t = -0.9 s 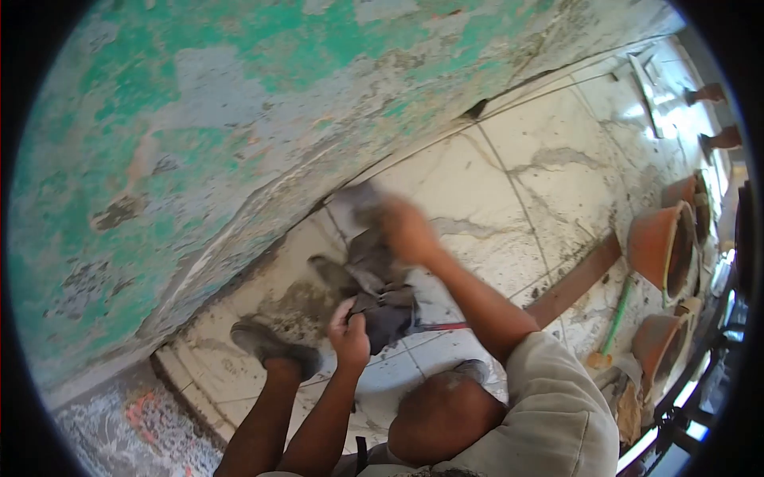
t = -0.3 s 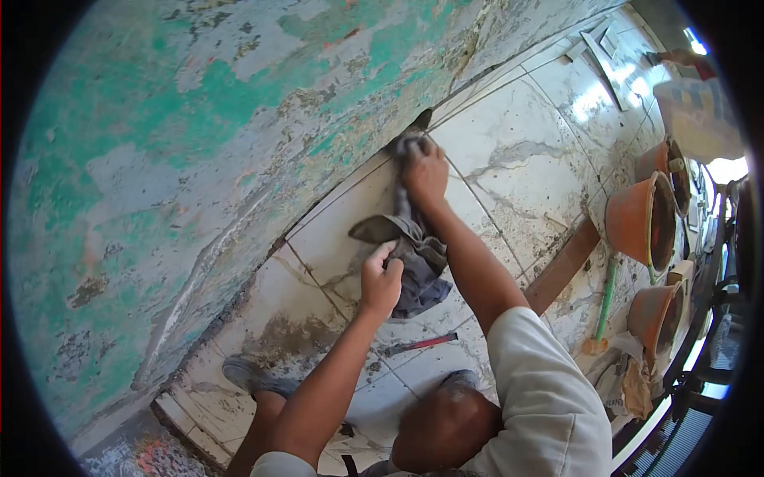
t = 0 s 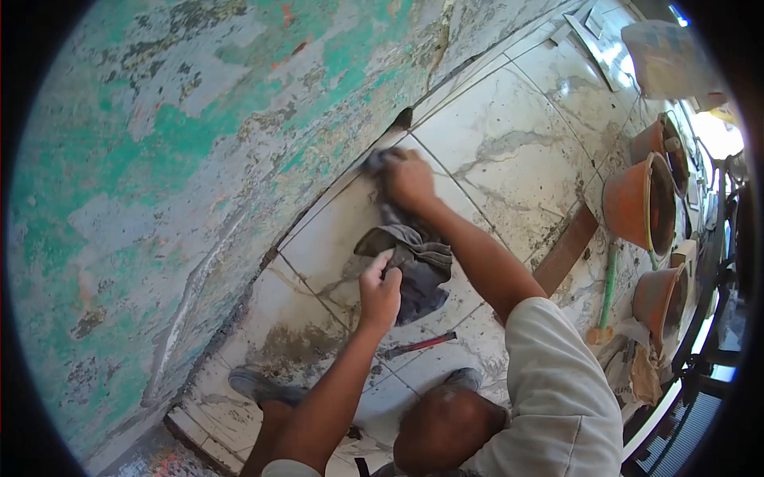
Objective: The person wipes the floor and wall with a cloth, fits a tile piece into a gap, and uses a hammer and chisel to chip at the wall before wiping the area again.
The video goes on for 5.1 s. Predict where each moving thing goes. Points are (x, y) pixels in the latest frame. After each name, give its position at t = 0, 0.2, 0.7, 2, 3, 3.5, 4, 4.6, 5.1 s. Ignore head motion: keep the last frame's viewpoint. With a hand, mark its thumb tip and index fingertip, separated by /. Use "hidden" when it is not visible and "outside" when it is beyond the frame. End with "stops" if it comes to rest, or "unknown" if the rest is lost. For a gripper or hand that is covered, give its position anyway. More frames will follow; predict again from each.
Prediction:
dark grey cloth: (409, 247) (423, 234) (438, 226) (388, 317) (358, 369) (425, 261) (345, 406) (368, 403) (342, 394)
left hand: (395, 268)/(399, 250) (403, 253)/(406, 235) (413, 265)/(412, 251) (371, 334)/(370, 322) (346, 397)/(355, 386) (404, 298)/(408, 287) (322, 426)/(326, 422) (357, 411)/(363, 408) (338, 404)/(344, 400)
right hand: (388, 168)/(384, 159) (411, 152)/(413, 139) (437, 133)/(436, 127) (326, 265)/(322, 257) (297, 318)/(281, 314) (420, 167)/(432, 143) (287, 326)/(289, 320) (345, 338)/(337, 324) (327, 317)/(319, 307)

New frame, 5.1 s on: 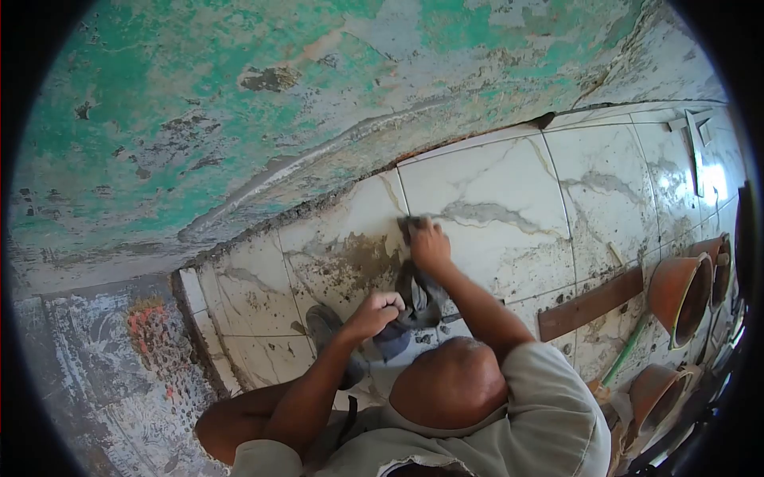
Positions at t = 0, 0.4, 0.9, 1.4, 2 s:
dark grey cloth: (412, 298) (406, 267) (397, 352) (429, 352) (429, 352)
left hand: (392, 313)/(399, 311) (381, 300)/(388, 299) (359, 328)/(355, 331) (406, 271)/(405, 255) (457, 277)/(471, 251)
right hand: (414, 238)/(410, 228) (404, 190)/(400, 184) (419, 334)/(416, 329) (587, 304)/(601, 331) (610, 308)/(607, 314)

